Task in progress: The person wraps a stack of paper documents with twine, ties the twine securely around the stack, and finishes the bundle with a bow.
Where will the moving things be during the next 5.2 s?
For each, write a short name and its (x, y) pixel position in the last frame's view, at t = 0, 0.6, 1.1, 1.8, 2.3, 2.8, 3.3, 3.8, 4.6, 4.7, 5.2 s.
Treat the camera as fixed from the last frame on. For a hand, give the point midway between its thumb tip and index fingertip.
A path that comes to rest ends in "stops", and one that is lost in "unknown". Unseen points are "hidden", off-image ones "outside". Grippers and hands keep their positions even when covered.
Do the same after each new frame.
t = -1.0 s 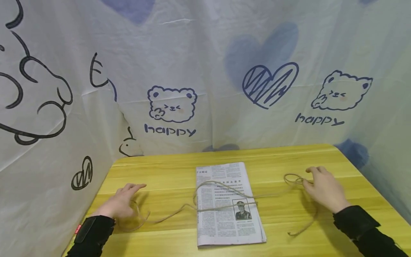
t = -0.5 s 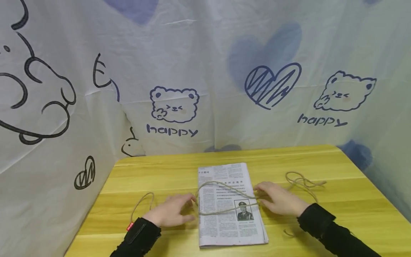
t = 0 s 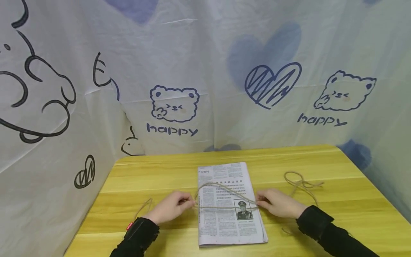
left hand: (193, 202) (181, 190) (177, 196) (166, 186) (152, 207) (139, 190) (197, 198) (199, 199) (194, 186) (193, 189) (196, 199)
right hand: (253, 200) (264, 205) (268, 203) (274, 196) (282, 205) (279, 194) (249, 203) (246, 206) (246, 203) (246, 201) (250, 197)

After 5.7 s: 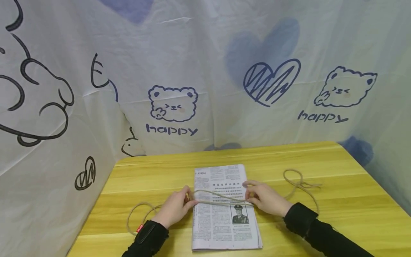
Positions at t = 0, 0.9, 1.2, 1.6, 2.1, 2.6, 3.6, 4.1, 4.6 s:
left hand: (194, 197) (185, 197) (190, 198) (194, 197) (194, 192) (206, 168) (210, 166) (208, 158) (204, 138)
right hand: (244, 196) (244, 196) (244, 195) (249, 196) (250, 203) (236, 238) outside unknown

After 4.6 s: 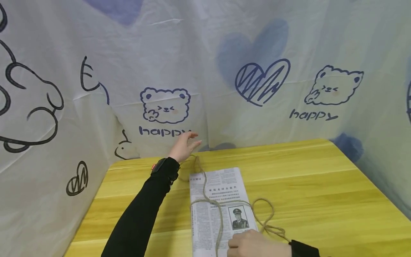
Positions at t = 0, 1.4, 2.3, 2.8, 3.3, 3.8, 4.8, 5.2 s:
stack of folded newspapers: (222, 211) (222, 211) (221, 211) (221, 209) (214, 203) (212, 190) stops
length of jute twine: hidden (215, 203) (213, 201) (212, 196) (212, 190) (215, 181) (220, 182) (223, 197)
left hand: (198, 139) (190, 161) (216, 222) (213, 224) (191, 206) (186, 182) (165, 215) (128, 192)

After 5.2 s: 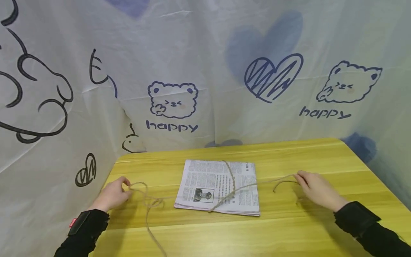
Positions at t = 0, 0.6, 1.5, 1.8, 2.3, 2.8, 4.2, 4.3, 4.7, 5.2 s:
stack of folded newspapers: (218, 187) (218, 187) (218, 187) (218, 187) (218, 187) (220, 184) (226, 204) stops
length of jute twine: (229, 194) (228, 207) (227, 200) (227, 200) (228, 197) (224, 188) (231, 209) (232, 210) (232, 203) (236, 189)
left hand: (134, 186) (165, 205) (121, 164) (166, 181) (192, 190) (179, 169) (189, 181) (189, 180) (187, 175) (184, 171)
right hand: (289, 179) (252, 190) (242, 184) (242, 184) (241, 183) (242, 184) (249, 188) (249, 188) (242, 181) (237, 176)

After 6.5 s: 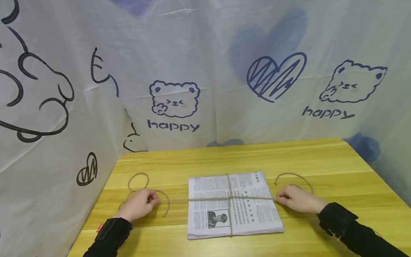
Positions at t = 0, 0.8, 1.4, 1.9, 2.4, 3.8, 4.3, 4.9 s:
stack of folded newspapers: (231, 204) (231, 204) (231, 204) (231, 204) (231, 204) (231, 205) (231, 198) (230, 171)
length of jute twine: (230, 198) (230, 198) (230, 199) (231, 196) (229, 198) (230, 196) (229, 191) (231, 168)
left hand: (159, 198) (161, 200) (191, 199) (197, 201) (191, 192) (199, 183) (194, 178) (188, 171)
right hand: (273, 197) (273, 196) (256, 183) (253, 190) (261, 188) (250, 180) (253, 174) (265, 160)

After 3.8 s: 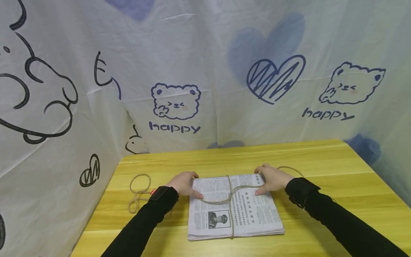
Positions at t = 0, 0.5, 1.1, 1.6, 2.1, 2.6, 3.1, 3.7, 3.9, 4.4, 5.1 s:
stack of folded newspapers: (232, 206) (231, 199) (231, 172) (234, 185) (235, 203) (235, 202) (235, 202) (233, 204) stops
length of jute twine: (231, 197) (229, 192) (231, 168) (231, 185) (231, 204) (231, 204) (231, 203) (229, 205) stops
left hand: (200, 184) (195, 179) (189, 172) (190, 191) (195, 214) (190, 217) (187, 202) (193, 193) (195, 191) (196, 194) (183, 197)
right hand: (250, 181) (253, 175) (265, 161) (270, 175) (275, 204) (277, 199) (272, 186) (263, 189) (267, 194) (268, 186) (284, 191)

